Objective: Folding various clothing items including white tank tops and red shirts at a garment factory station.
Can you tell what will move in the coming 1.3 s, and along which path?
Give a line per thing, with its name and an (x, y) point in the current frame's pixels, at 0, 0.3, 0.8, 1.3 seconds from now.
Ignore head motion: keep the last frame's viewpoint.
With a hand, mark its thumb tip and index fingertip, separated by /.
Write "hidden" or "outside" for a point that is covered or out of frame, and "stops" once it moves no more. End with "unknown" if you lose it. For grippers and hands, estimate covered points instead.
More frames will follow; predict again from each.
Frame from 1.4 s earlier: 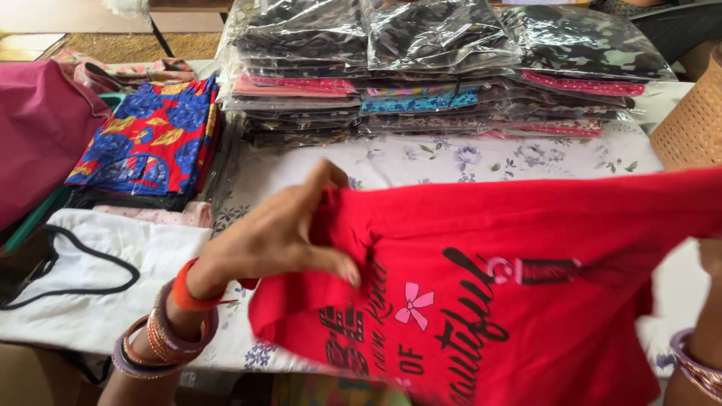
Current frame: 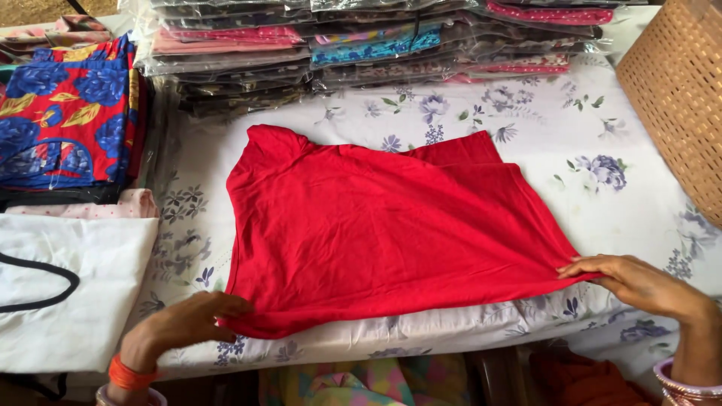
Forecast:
red printed T-shirt: (389, 231) (388, 238) (393, 233) (395, 212)
left hand: (232, 329)/(256, 300) (230, 211)/(231, 200) (290, 145)/(265, 107) (273, 103)/(269, 93)
right hand: (599, 282)/(564, 269) (578, 213)/(565, 189) (467, 139)/(478, 114) (512, 88)/(517, 81)

